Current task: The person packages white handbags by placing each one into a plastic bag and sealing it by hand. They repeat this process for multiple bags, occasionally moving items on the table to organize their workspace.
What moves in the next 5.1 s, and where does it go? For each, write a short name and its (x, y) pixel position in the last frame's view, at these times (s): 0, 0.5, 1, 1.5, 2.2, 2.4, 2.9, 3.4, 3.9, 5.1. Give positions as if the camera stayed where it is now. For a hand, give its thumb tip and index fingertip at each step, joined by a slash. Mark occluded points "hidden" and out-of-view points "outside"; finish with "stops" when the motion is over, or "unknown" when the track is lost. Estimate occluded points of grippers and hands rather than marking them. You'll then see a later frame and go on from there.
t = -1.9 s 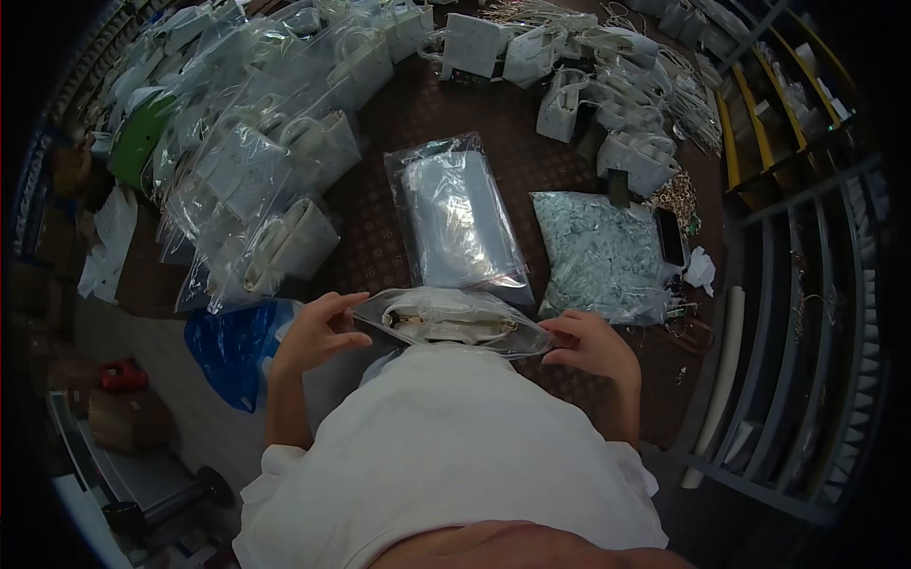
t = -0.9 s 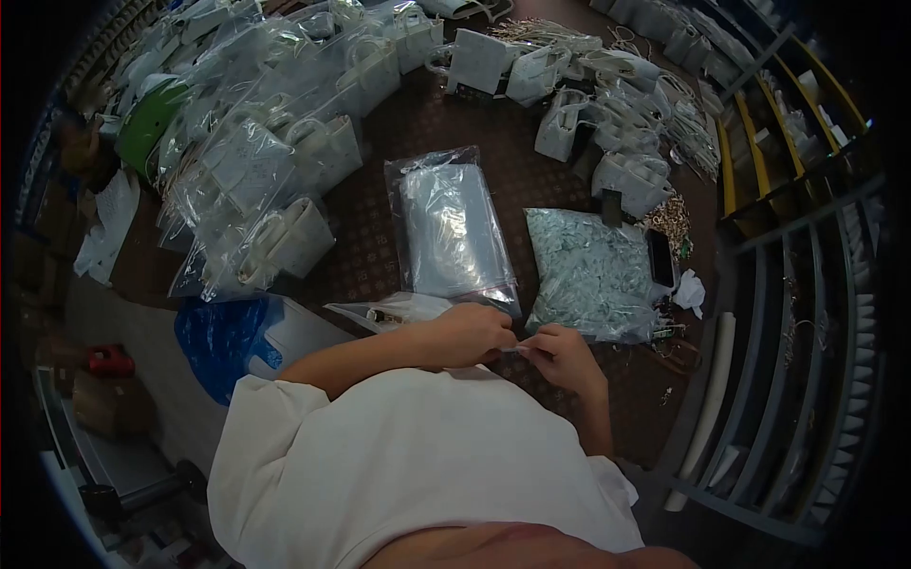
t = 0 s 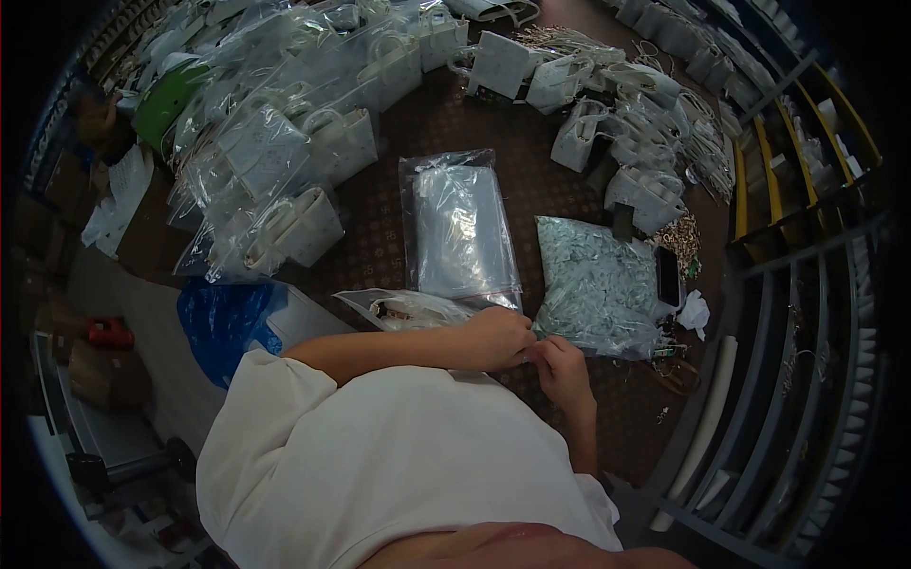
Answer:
white handbag in clear plastic bag: (417, 312) (418, 312) (443, 323) (445, 324) (427, 320) (444, 319) (376, 161) (358, 156) (371, 161) (371, 161)
clear plastic bag: hidden hidden hidden hidden hidden hidden hidden (469, 240) (562, 309) (483, 263)
left hand: (523, 357)/(515, 350) (492, 348)/(487, 342) (351, 303)/(351, 299) (343, 298)/(348, 292) (372, 311)/(373, 295) (411, 317)/(413, 297) (370, 140)/(364, 129) (409, 175)/(416, 154) (501, 273)/(504, 231) (464, 244)/(464, 228)
right hand: (535, 354)/(534, 351) (541, 349)/(541, 348) (548, 341)/(550, 340) (387, 325)/(390, 300) (474, 324)/(492, 324) (501, 311)/(510, 313) (533, 312)/(533, 314) (487, 293)/(498, 287) (610, 279)/(598, 274) (513, 302)/(506, 307)

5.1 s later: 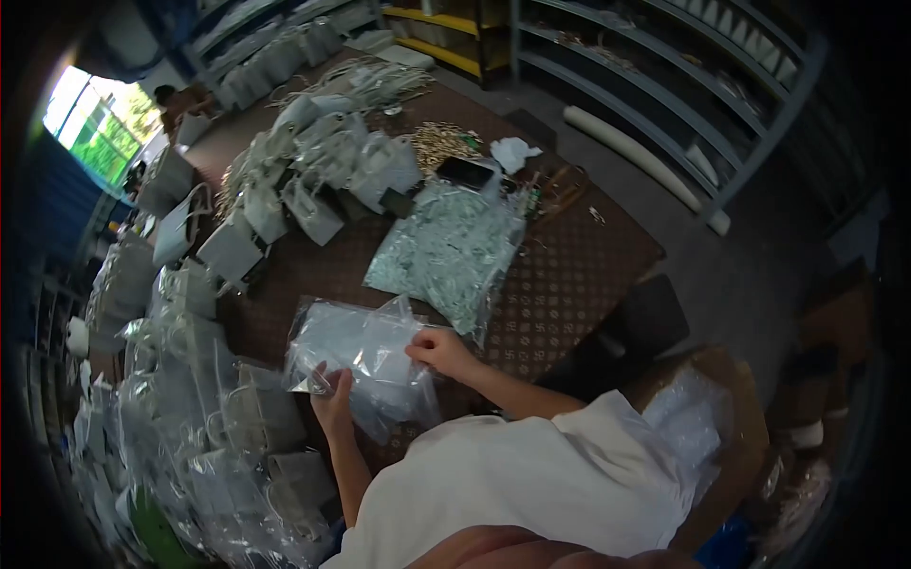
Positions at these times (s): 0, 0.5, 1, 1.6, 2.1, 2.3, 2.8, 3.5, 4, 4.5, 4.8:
white handbag with dark tag: (387, 172) (387, 172) (387, 172) (387, 172) (387, 172) (387, 172) (387, 172) (393, 170) (392, 259) (378, 364) (366, 363)
clear plastic bag: (363, 363) (361, 417) (368, 385) (378, 344) (336, 324) (318, 339) (323, 326) (310, 333) (296, 363) (300, 383) (295, 385)
left hand: (341, 373)/(331, 365) (407, 388)/(395, 384) (396, 395)/(395, 394) (360, 364)/(358, 368) (326, 347)/(328, 350) (334, 351)/(333, 353) (348, 341)/(350, 340) (306, 351)/(315, 349) (296, 360)/(300, 353) (320, 391)/(324, 385) (323, 398)/(320, 392)
right hand: (405, 350)/(409, 356) (407, 379)/(416, 382) (401, 390)/(408, 384) (385, 296)/(385, 284) (365, 369)/(370, 374) (362, 353)/(367, 361) (362, 345)/(365, 347) (374, 173)/(389, 177) (415, 258)/(413, 254) (420, 372)/(408, 367) (389, 359)/(382, 360)

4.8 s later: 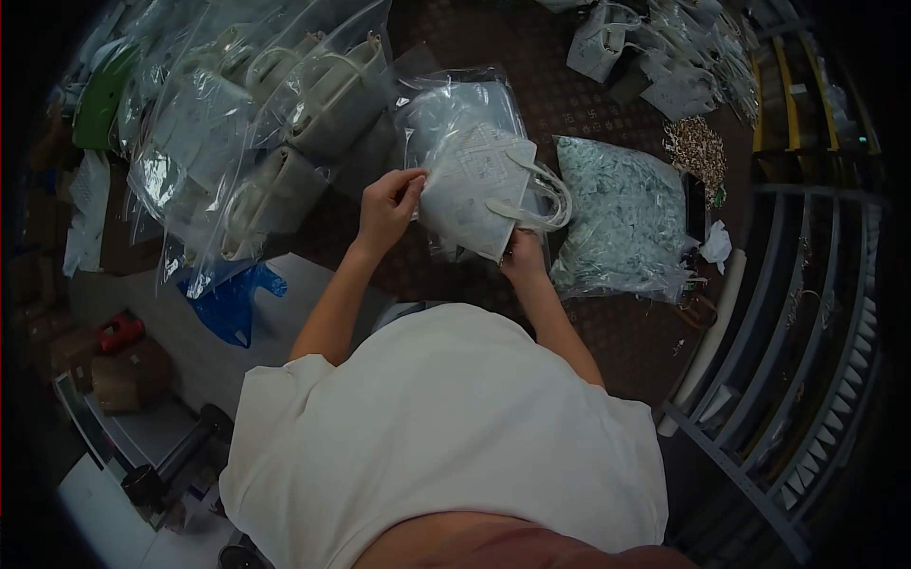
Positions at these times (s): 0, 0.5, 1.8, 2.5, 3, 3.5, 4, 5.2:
white handbag with dark tag: (477, 191) (478, 189) (447, 264) (420, 282) (427, 285) (426, 282) (429, 290) (549, 337)
clear plastic bag: (413, 135) (421, 158) (448, 261) (419, 279) (426, 282) (426, 278) (428, 288) (549, 339)
left hand: (421, 181)/(423, 170) (419, 214)/(415, 218) (402, 234)/(408, 223) (353, 255)/(350, 258) (369, 255)/(366, 255) (365, 251)/(365, 250) (360, 290)/(362, 265) (449, 345)/(456, 332)
right hand: (501, 222)/(492, 210) (498, 219)/(491, 204) (492, 286)/(490, 269) (499, 275)/(504, 251) (488, 226)/(494, 210) (481, 258)/(476, 244) (508, 279)/(514, 281) (626, 344)/(631, 336)

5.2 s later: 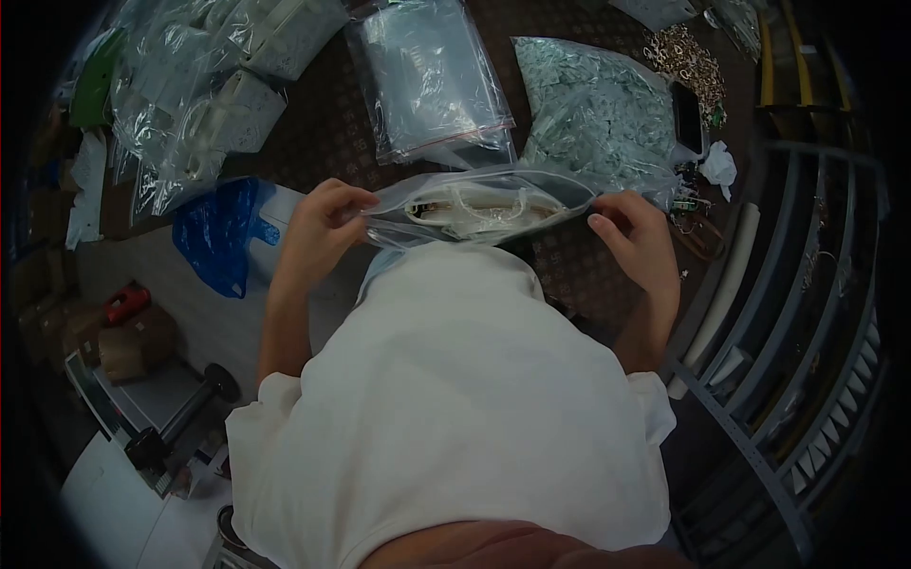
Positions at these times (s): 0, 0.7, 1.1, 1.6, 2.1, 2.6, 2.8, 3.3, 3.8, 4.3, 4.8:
white handbag with dark tag: (484, 209) (479, 205) (426, 209) (435, 207) (509, 203) (485, 203) (486, 204) (446, 200) (270, 125) (265, 132) (265, 132)
clear plastic bag: (481, 208) (481, 204) (422, 212) (431, 209) (510, 202) (483, 201) (483, 203) (435, 196) (261, 122) (255, 130) (255, 130)
clear plastic bag: hidden hidden hidden hidden hidden hidden hidden hidden (436, 90) (436, 90) (556, 149)
left hand: (362, 217)/(370, 202) (474, 210)/(485, 159) (580, 224)/(581, 216) (588, 228)/(590, 223) (506, 213)/(510, 206) (354, 210)/(357, 202) (354, 208)/(352, 195) (394, 199)/(387, 190) (233, 135)/(215, 119) (364, 156)/(351, 129) (529, 204)/(526, 119)
right hand: (591, 224)/(598, 216) (594, 215)/(599, 211) (599, 225)/(605, 216) (600, 231)/(599, 221) (614, 214)/(614, 212) (614, 208)/(612, 205) (612, 214)/(610, 211) (615, 210)/(610, 202) (478, 172)/(485, 144) (499, 152)/(505, 147) (597, 168)/(605, 169)

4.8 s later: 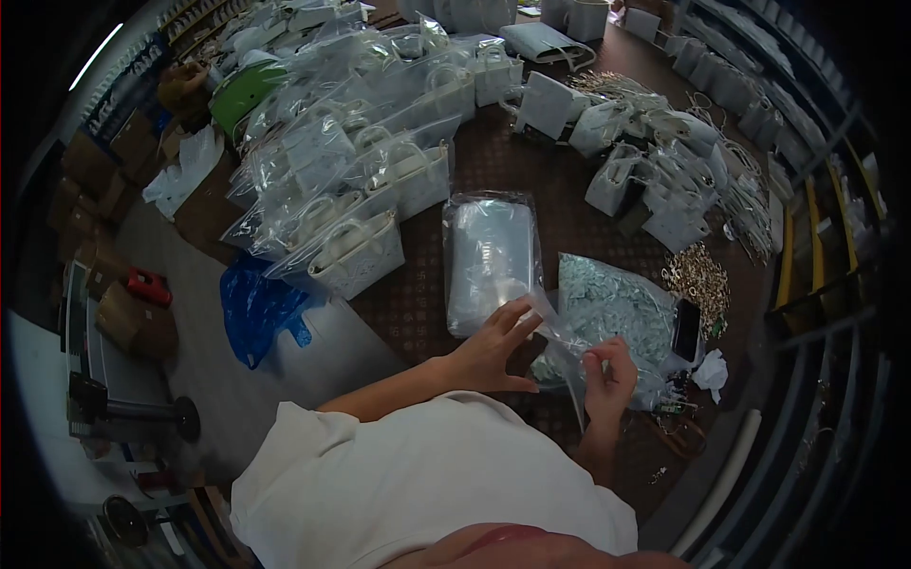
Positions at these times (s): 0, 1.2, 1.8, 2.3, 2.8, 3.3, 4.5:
white handbag with dark tag: (613, 182) (613, 182) (613, 182) (613, 182) (613, 182) (613, 182) (516, 329)
clear plastic bag: (558, 339) (504, 269) (498, 296) (517, 312) (513, 294) (490, 226) (479, 252)
left hand: (532, 374)/(543, 315) (505, 340)/(510, 321) (493, 342)/(494, 339) (489, 314)/(489, 309) (479, 257)/(480, 261) (462, 198)/(459, 197) (492, 248)/(488, 251)
right hand: (582, 355)/(588, 357) (529, 334)/(522, 336) (502, 340)/(499, 351) (554, 304)/(559, 303) (493, 349)/(501, 318) (616, 219)/(610, 220) (545, 352)/(538, 354)

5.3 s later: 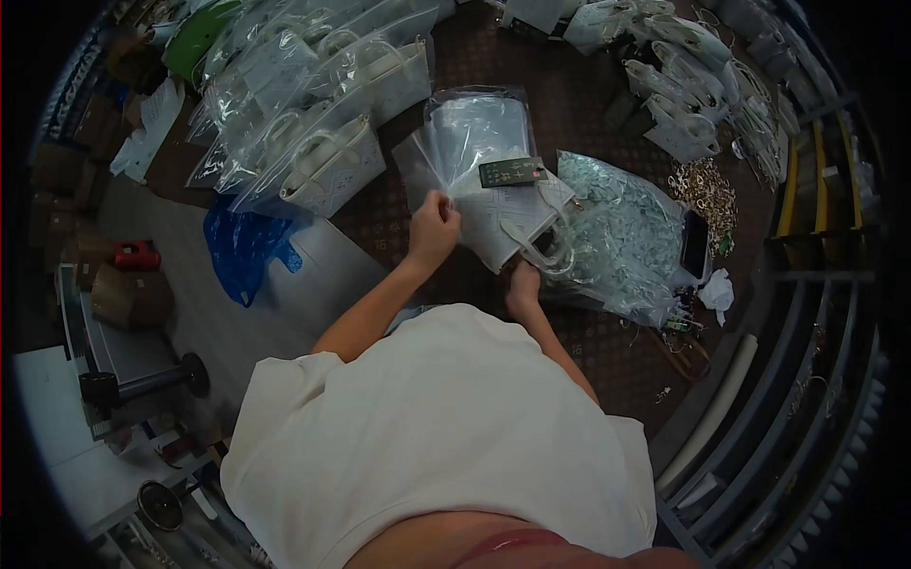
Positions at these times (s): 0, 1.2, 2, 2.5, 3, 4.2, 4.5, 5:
white handbag with dark tag: (508, 213) (520, 210) (474, 200) (463, 266) (481, 250) (454, 305) (449, 313) (461, 311)
clear plastic bag: (448, 168) (498, 149) (473, 182) (458, 249) (489, 249) (475, 303) stops
left hand: (461, 217)/(455, 215) (501, 180)/(500, 178) (424, 237)/(417, 228) (401, 295)/(404, 284) (384, 204)/(398, 197) (380, 292)/(384, 280) (373, 287)/(379, 277) (437, 290)/(444, 255)
right hand: (521, 249)/(513, 243) (498, 253)/(493, 251) (533, 216)/(538, 200) (522, 303)/(520, 285) (605, 276)/(596, 292) (581, 313)/(587, 311) (564, 346)/(562, 329) (556, 333)/(559, 327)

